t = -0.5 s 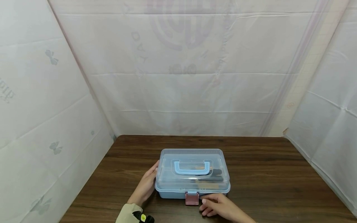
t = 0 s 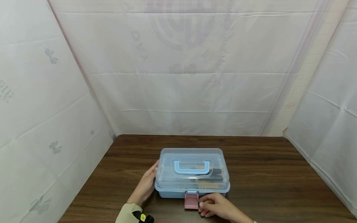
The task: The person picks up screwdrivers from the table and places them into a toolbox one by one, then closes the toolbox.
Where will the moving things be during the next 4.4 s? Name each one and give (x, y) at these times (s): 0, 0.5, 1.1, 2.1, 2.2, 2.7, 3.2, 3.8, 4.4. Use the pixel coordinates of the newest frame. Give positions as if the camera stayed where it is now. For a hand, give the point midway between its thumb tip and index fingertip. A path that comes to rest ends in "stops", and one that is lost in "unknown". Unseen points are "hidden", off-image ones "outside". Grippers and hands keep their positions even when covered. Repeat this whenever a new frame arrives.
pink toolbox latch: (191, 201) (192, 204) (192, 202) (191, 193) (191, 189) (191, 189) (191, 189) (192, 194) (192, 193)
right hand: (194, 205) (193, 212) (194, 211) (194, 198) (194, 197) (193, 195) (193, 194) (193, 199) (192, 200)

